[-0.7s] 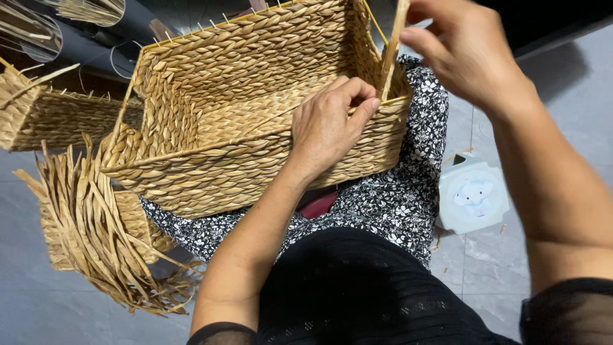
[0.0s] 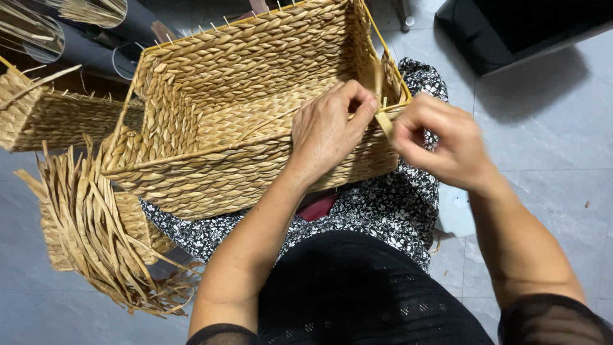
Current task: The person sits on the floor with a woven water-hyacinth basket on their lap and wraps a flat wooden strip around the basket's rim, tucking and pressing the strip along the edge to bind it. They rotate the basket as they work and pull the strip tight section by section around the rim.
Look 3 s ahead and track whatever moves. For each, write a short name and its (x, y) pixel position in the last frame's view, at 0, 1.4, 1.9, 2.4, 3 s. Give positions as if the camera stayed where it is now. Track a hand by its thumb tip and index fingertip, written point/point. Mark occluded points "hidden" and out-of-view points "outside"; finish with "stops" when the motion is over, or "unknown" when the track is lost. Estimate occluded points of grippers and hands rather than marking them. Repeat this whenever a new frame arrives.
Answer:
flat tan binding strip: (384, 122) (416, 71) (408, 62) (400, 53) (386, 60)
left hand: (374, 102)/(364, 105) (380, 108)/(375, 107) (383, 92)/(377, 96) (390, 113)/(378, 110) (384, 122)/(369, 105)
right hand: (398, 140)/(406, 138) outside/(498, 33) unknown

